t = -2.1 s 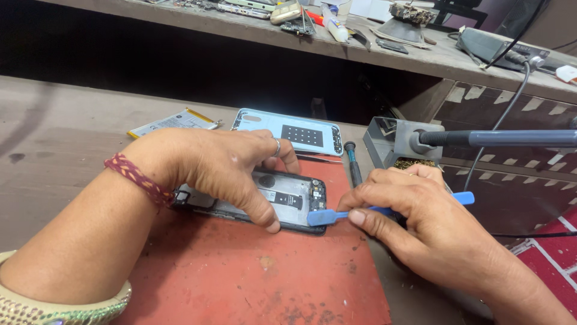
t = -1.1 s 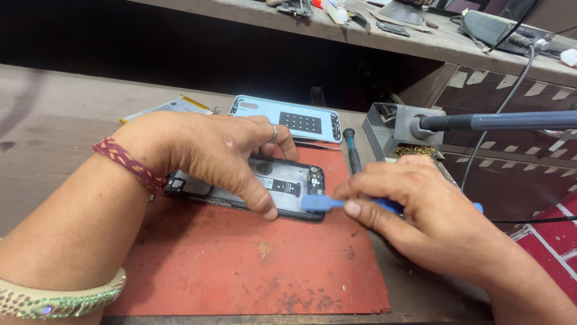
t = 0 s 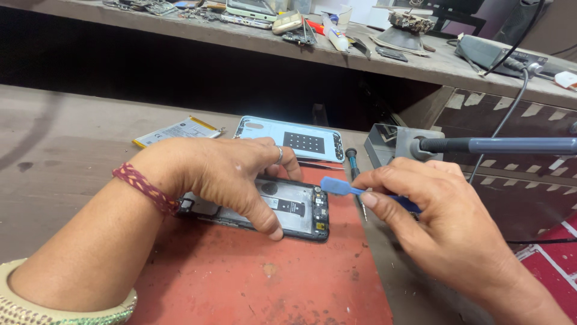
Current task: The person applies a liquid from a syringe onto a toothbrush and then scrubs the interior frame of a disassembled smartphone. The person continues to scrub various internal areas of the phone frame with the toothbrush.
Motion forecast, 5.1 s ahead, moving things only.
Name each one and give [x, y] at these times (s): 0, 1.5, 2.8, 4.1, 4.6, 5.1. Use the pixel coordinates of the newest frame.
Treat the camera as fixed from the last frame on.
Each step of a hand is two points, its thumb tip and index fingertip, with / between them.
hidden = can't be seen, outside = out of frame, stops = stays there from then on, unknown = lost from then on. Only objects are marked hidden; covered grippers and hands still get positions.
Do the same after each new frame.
blue toothbrush: [402, 201] [401, 218] [402, 219] [406, 217] [405, 216] [407, 212]
right hand: [364, 199]/[355, 191] [355, 215]/[337, 202] [354, 218]/[337, 201] [358, 209]/[339, 191] [356, 213]/[341, 205] [354, 213]/[342, 200]

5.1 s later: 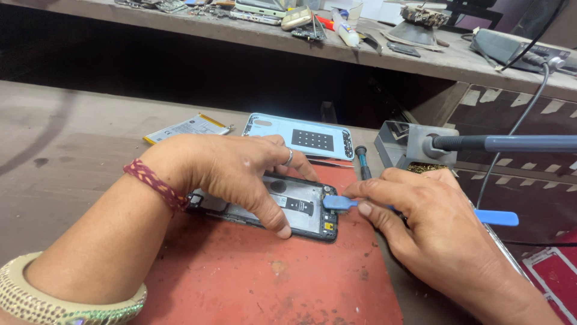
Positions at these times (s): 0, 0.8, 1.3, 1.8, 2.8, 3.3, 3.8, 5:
blue toothbrush: [418, 210] [420, 207] [416, 211] [415, 212] [415, 222] [415, 227] stops
right hand: [365, 210]/[352, 198] [361, 207]/[355, 199] [361, 212]/[354, 203] [361, 207]/[353, 197] [358, 220]/[353, 212] [360, 226]/[358, 221] [354, 226]/[346, 215] [356, 231]/[350, 220]

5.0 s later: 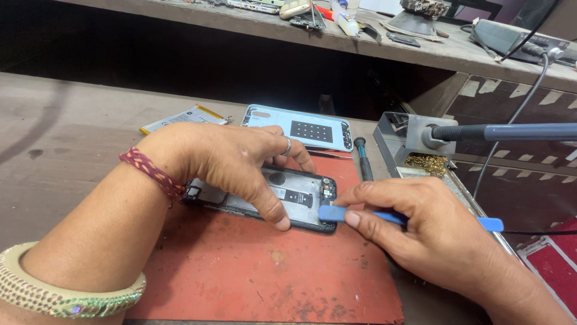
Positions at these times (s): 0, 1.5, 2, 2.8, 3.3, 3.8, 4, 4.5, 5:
blue toothbrush: [409, 219] [403, 211] [402, 216] [405, 207] [411, 202] [404, 216] [409, 208] stops
right hand: [353, 221]/[347, 211] [353, 212]/[345, 200] [346, 223]/[338, 211] [353, 213]/[347, 196] [355, 202]/[353, 195] [350, 213]/[344, 207] [353, 208]/[350, 199] [354, 209]/[350, 199] [357, 200]/[351, 186]

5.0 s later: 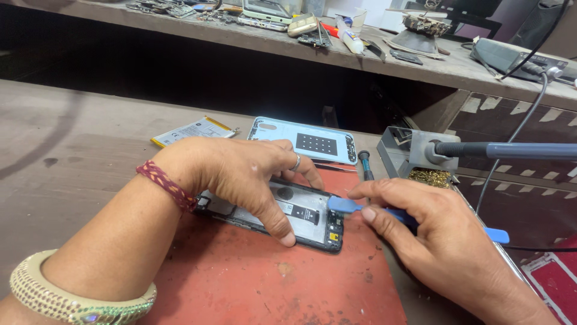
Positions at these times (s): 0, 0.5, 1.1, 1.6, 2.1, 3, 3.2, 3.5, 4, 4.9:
blue toothbrush: [417, 220] [416, 228] [418, 229] [416, 230] [416, 211] [414, 219] [422, 217] [417, 225] [433, 211] [419, 222]
left hand: [281, 247]/[316, 192] [289, 248]/[321, 191] [288, 246]/[318, 195] [288, 249]/[320, 190] [290, 250]/[321, 193] [292, 255]/[330, 200] [288, 252]/[323, 199] stops
right hand: [363, 212]/[356, 198] [364, 224]/[350, 210] [360, 222]/[351, 209] [353, 225]/[346, 211] [367, 212]/[353, 198] [358, 215]/[350, 205] [363, 213]/[356, 201] [359, 218]/[351, 207] [369, 204]/[365, 189] [355, 214]/[350, 206]

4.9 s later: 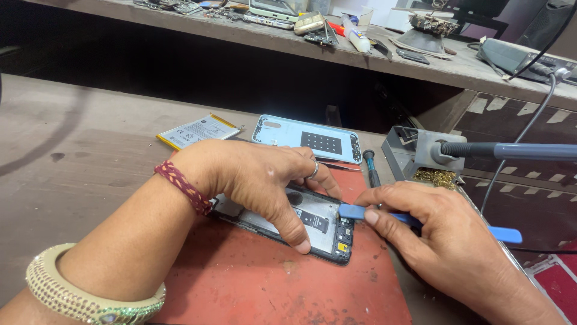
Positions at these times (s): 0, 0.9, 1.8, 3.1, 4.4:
blue toothbrush: [428, 223] [429, 220] [446, 212] [439, 217] [438, 219]
right hand: [364, 214]/[358, 206] [365, 215]/[359, 202] [380, 207]/[377, 192] [371, 207]/[367, 190] [371, 211]/[370, 201]

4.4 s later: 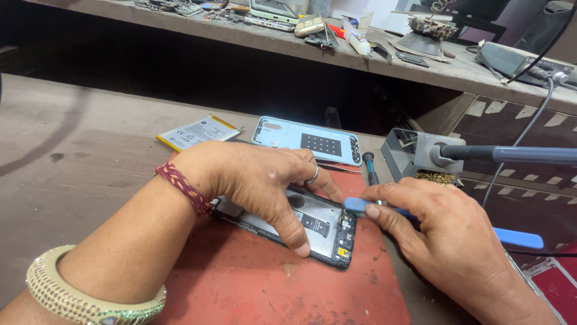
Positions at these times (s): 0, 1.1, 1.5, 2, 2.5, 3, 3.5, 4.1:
left hand: [299, 262]/[346, 206] [292, 254]/[334, 202] [297, 258]/[341, 203] stops

